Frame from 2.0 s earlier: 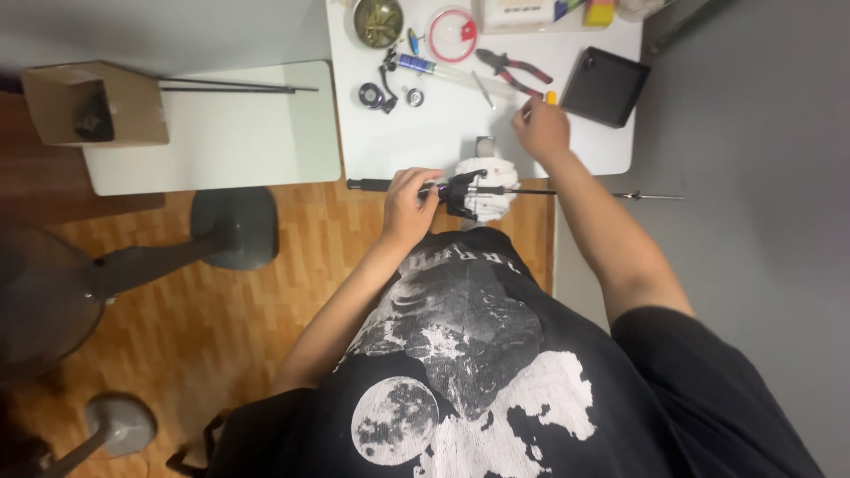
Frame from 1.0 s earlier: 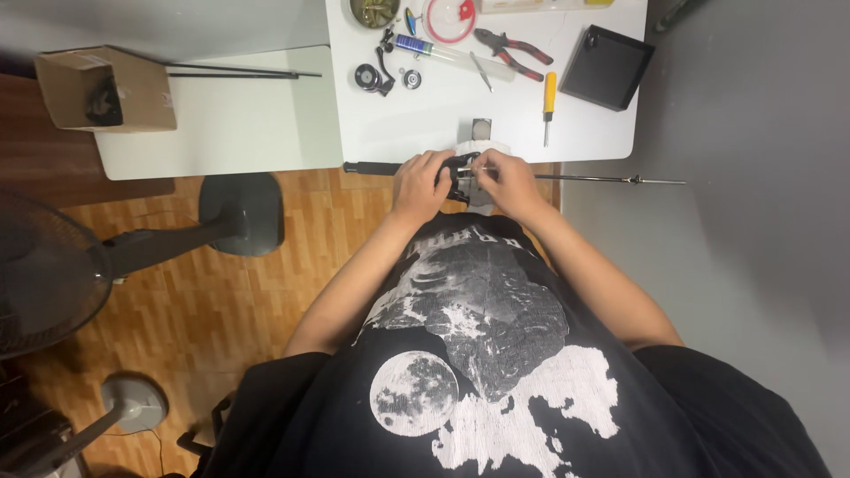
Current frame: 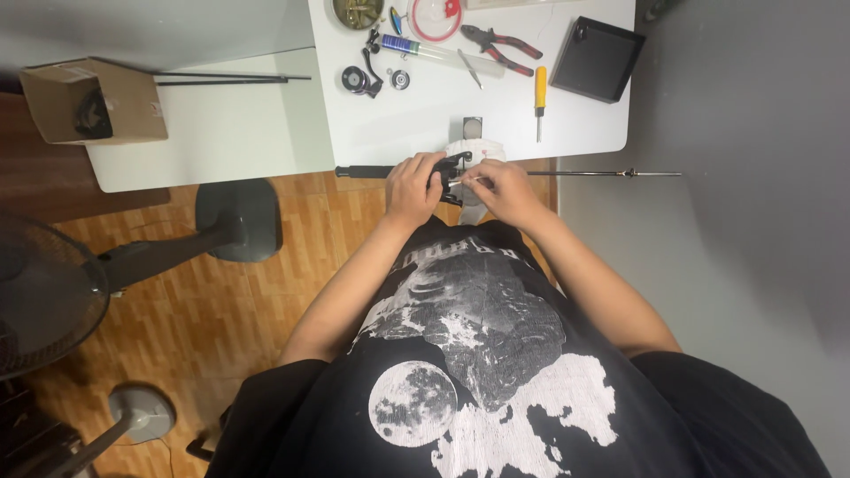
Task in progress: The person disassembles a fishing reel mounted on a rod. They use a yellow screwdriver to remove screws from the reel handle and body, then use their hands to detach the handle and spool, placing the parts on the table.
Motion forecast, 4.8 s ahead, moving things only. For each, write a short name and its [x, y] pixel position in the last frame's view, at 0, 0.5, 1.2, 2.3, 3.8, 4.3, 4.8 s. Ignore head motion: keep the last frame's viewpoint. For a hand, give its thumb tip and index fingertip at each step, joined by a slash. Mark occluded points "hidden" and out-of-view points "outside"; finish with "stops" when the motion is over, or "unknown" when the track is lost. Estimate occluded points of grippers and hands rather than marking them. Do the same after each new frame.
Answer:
right hand: [468, 182]/[466, 179] [469, 173]/[469, 169] [468, 183]/[467, 180] [465, 179]/[466, 174] [469, 189]/[474, 187] [470, 192]/[474, 191] [471, 190]/[477, 193]

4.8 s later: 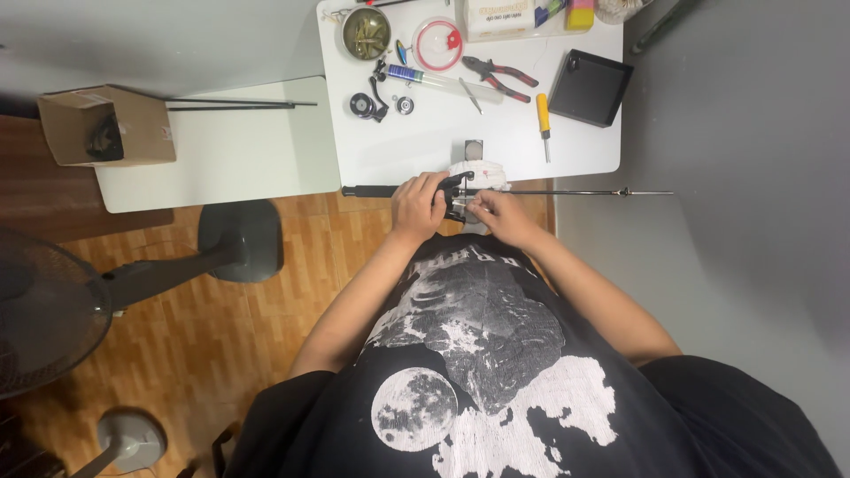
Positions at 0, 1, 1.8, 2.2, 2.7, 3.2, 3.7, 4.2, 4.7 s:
right hand: [470, 208]/[476, 212] [468, 212]/[473, 218] [467, 208]/[471, 212] [465, 198]/[469, 198] [463, 194]/[466, 195] [463, 199]/[467, 200] [463, 197]/[467, 198] [462, 194]/[467, 194] [465, 204]/[465, 201]

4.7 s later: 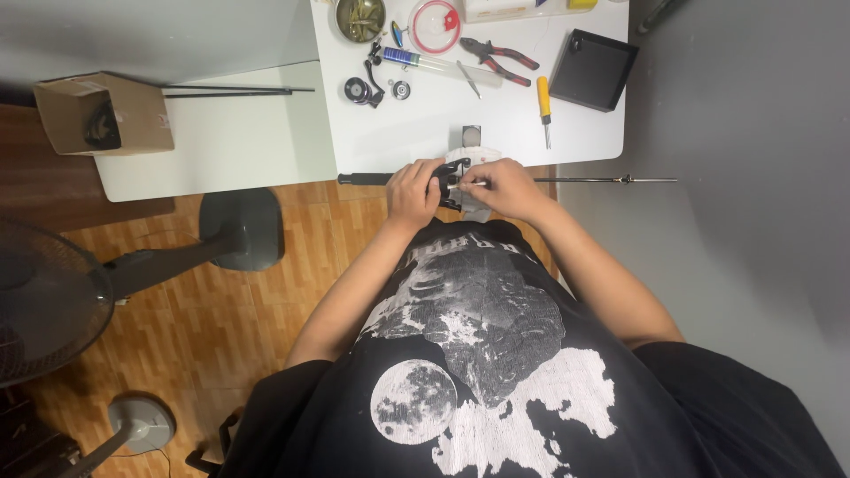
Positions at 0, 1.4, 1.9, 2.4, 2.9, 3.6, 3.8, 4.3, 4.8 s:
cotton swab: [466, 185] [465, 182] [465, 181] [465, 178] [468, 176] [472, 176] [476, 173] stops
right hand: [464, 190]/[464, 186] [466, 185]/[467, 183] [468, 182]/[471, 181] [467, 177]/[470, 176] [470, 183]/[471, 179] [471, 179]/[474, 177] [473, 175]/[476, 173] [473, 178]/[475, 176] [474, 173]/[477, 169]

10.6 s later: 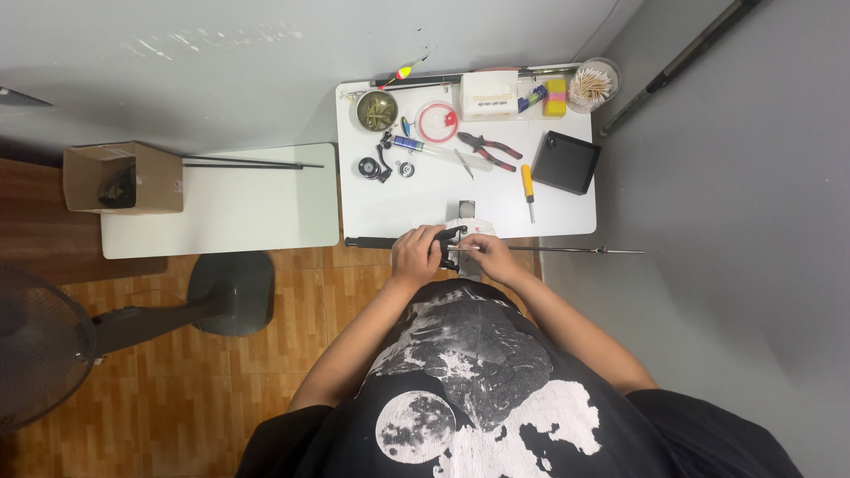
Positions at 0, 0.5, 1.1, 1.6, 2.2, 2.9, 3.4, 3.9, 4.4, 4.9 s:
right hand: [463, 248]/[458, 248] [461, 254]/[457, 256] [463, 254]/[458, 254] [459, 259]/[455, 263] [458, 257]/[453, 263] [458, 260]/[458, 265] [458, 260]/[461, 268] [458, 259]/[460, 268] stops

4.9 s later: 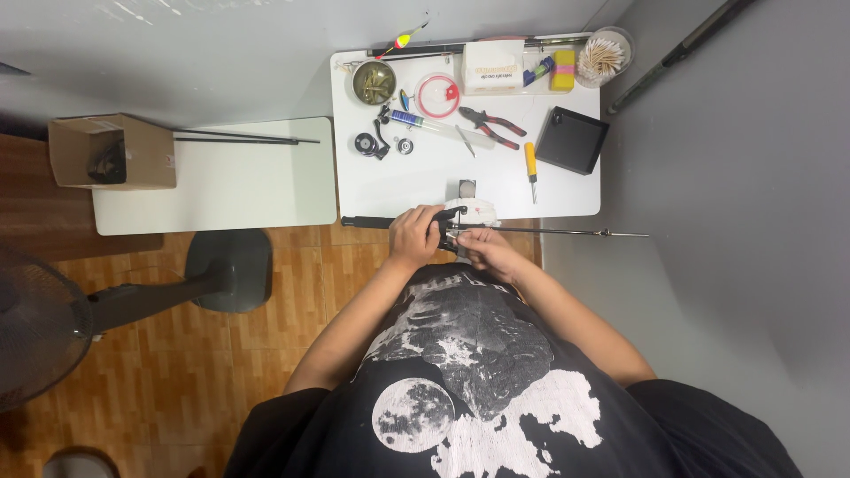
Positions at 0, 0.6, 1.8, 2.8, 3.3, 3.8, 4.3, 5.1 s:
right hand: [459, 239]/[456, 245] [457, 239]/[456, 245] [461, 226]/[460, 221] [457, 237]/[453, 245] [457, 241]/[462, 248] [460, 231]/[459, 228] [463, 237]/[459, 233] [450, 233]/[452, 238]

